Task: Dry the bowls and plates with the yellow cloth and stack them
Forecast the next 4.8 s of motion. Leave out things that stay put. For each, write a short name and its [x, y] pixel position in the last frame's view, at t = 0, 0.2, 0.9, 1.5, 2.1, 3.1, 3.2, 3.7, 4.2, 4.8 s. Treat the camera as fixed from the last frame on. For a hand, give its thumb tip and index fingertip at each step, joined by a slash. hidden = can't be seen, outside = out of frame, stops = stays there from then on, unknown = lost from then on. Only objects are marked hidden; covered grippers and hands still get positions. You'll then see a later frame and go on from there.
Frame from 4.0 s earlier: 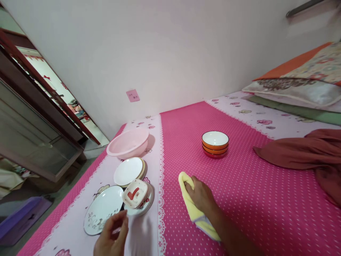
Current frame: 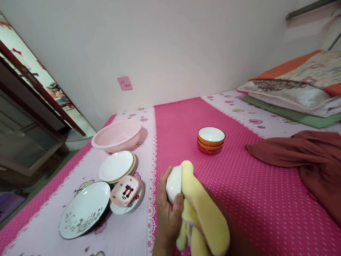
yellow cloth: [201, 211] [192, 221] [186, 219] [196, 181] [184, 195] [182, 202] [184, 199] [184, 204] [194, 203] [185, 207]
small white square dish with red motif: [175, 184] [172, 181] [169, 180] [178, 192] hidden [166, 184] [171, 182] [166, 183] [175, 191] [167, 175]
left hand: [179, 190]/[170, 168] [169, 182]/[170, 169] [163, 177]/[170, 174] [166, 175]/[177, 176] [172, 177]/[164, 169] [154, 181]/[166, 177] [162, 178]/[171, 179] [158, 178]/[168, 181] [175, 181]/[176, 179] [161, 176]/[159, 169]
right hand: [183, 189]/[177, 180] [177, 202]/[172, 195] [179, 193]/[170, 189] [200, 181]/[186, 159] [184, 186]/[181, 183] [177, 182]/[173, 176] [180, 180]/[177, 175] [178, 184]/[176, 180] [189, 184]/[185, 181] [180, 180]/[177, 176]

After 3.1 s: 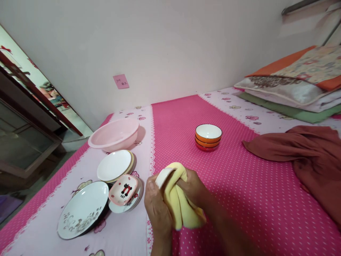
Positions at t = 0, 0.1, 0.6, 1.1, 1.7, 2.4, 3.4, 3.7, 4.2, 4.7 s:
yellow cloth: [180, 199] [182, 196] [182, 200] [192, 199] [183, 203] [185, 214] [180, 206] [177, 202] stops
small white square dish with red motif: [164, 181] [169, 179] [164, 181] [173, 188] [165, 173] [163, 172] [180, 152] [202, 121] [207, 128] [206, 130]
left hand: [151, 179]/[164, 174] [160, 175]/[169, 177] [156, 176]/[166, 179] [173, 179]/[174, 177] [159, 174]/[157, 167] [157, 175]/[156, 171] [174, 151]/[169, 153] [194, 120]/[190, 120] [203, 122]/[197, 122] [201, 125]/[196, 123]
right hand: [175, 179]/[171, 174] [178, 177]/[175, 173] [176, 181]/[174, 177] [187, 181]/[183, 178] [178, 177]/[175, 173] [173, 195]/[165, 188] [177, 183]/[175, 176] [178, 184]/[176, 177] [176, 183]/[173, 173] [176, 183]/[173, 173]

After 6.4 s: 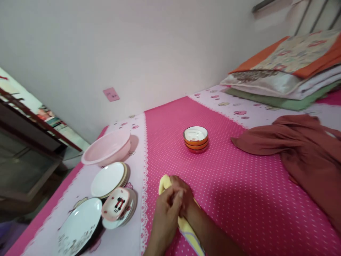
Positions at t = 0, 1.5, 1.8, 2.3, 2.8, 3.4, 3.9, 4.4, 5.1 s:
yellow cloth: [184, 224] [174, 215] [175, 215] [179, 222] [181, 220] [183, 191] [169, 209] [171, 221] [167, 219]
small pink square dish with cat picture: [117, 203] [124, 192] [143, 181] [152, 182] [152, 180] [152, 185] [156, 184] [157, 184] [152, 184]
left hand: [184, 190]/[186, 197] [122, 199]/[118, 196] [147, 188]/[143, 178] [130, 182]/[146, 171] [140, 179]/[146, 171] [141, 182]/[145, 175] [155, 184]/[157, 174] [156, 182]/[159, 173] [150, 180]/[156, 174]
right hand: [168, 189]/[168, 183] [168, 190]/[169, 184] [168, 189]/[169, 183] [169, 190]/[168, 184] [167, 189]/[167, 181] [178, 167]/[182, 165] [159, 178]/[160, 174] [163, 193]/[162, 195] [160, 187]/[153, 186]

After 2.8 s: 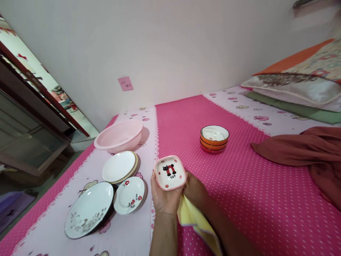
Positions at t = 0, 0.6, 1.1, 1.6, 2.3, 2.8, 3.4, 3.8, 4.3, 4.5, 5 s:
yellow cloth: [193, 217] [204, 188] [189, 204] [191, 217] [184, 214] [212, 181] [196, 199] [193, 200] [187, 202] [196, 201] [182, 205]
small pink square dish with cat picture: [170, 173] [169, 178] [175, 177] [176, 177] [170, 176] [177, 181] [178, 180] [180, 179] [171, 175] [176, 186] [167, 175]
left hand: [156, 170]/[163, 162] [156, 173]/[161, 167] [174, 177]/[174, 168] [174, 175]/[177, 167] [167, 172]/[173, 167] [167, 172]/[175, 170] [185, 178]/[188, 189] [175, 175]/[175, 190] [161, 175]/[167, 174] [179, 178]/[179, 175] [161, 173]/[164, 167]
right hand: [179, 184]/[179, 176] [200, 163]/[203, 162] [179, 172]/[178, 168] [181, 187]/[182, 189] [177, 181]/[169, 179] [208, 158]/[200, 159] [193, 180]/[190, 182] [185, 181]/[184, 178] [176, 180]/[174, 177] [183, 183]/[182, 182] [173, 180]/[172, 180]

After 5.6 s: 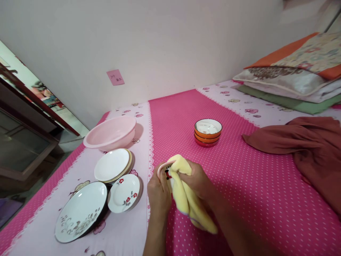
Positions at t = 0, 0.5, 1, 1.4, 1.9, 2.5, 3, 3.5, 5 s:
yellow cloth: [186, 193] [196, 200] [186, 199] [188, 198] [192, 181] [189, 200] [193, 203] [187, 207] [186, 205]
small pink square dish with cat picture: [167, 174] [173, 179] [166, 167] [167, 167] [177, 171] [174, 173] [161, 167] [164, 167] [206, 127]
left hand: [162, 169]/[166, 165] [171, 172]/[171, 168] [160, 170]/[161, 171] [162, 169]/[162, 172] [172, 172]/[171, 174] [168, 169]/[163, 172] [154, 171]/[151, 176] [156, 169]/[153, 175] [204, 122]/[199, 124]
right hand: [175, 175]/[173, 169] [180, 176]/[180, 174] [176, 176]/[174, 169] [178, 178]/[175, 171] [192, 154]/[184, 154] [182, 158]/[167, 169] [179, 168]/[181, 174] [176, 175]/[179, 172] [176, 171]/[177, 167]

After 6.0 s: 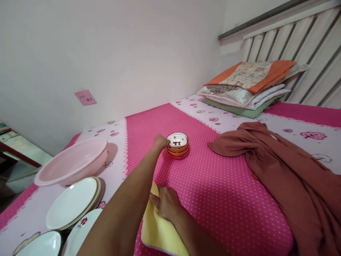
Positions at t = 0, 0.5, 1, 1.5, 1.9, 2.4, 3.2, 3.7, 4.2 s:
yellow cloth: [159, 228] [159, 227] [159, 229] [159, 229] [159, 230] [159, 230] [161, 222] [162, 213] [158, 214]
left hand: [171, 139]/[167, 139] [174, 141]/[170, 142] [173, 141]/[170, 141] [174, 143]/[171, 144] [173, 142]/[169, 142] [171, 140]/[168, 141] [202, 245]/outside [186, 235]/[194, 249] [167, 245]/[182, 247]
right hand: [150, 193]/[154, 193] [150, 193]/[153, 192] [150, 192]/[153, 192] [151, 192]/[153, 192] [151, 192]/[154, 192] [151, 193]/[153, 191] [152, 192]/[155, 192] [156, 189]/[159, 190] [158, 203]/[161, 198]

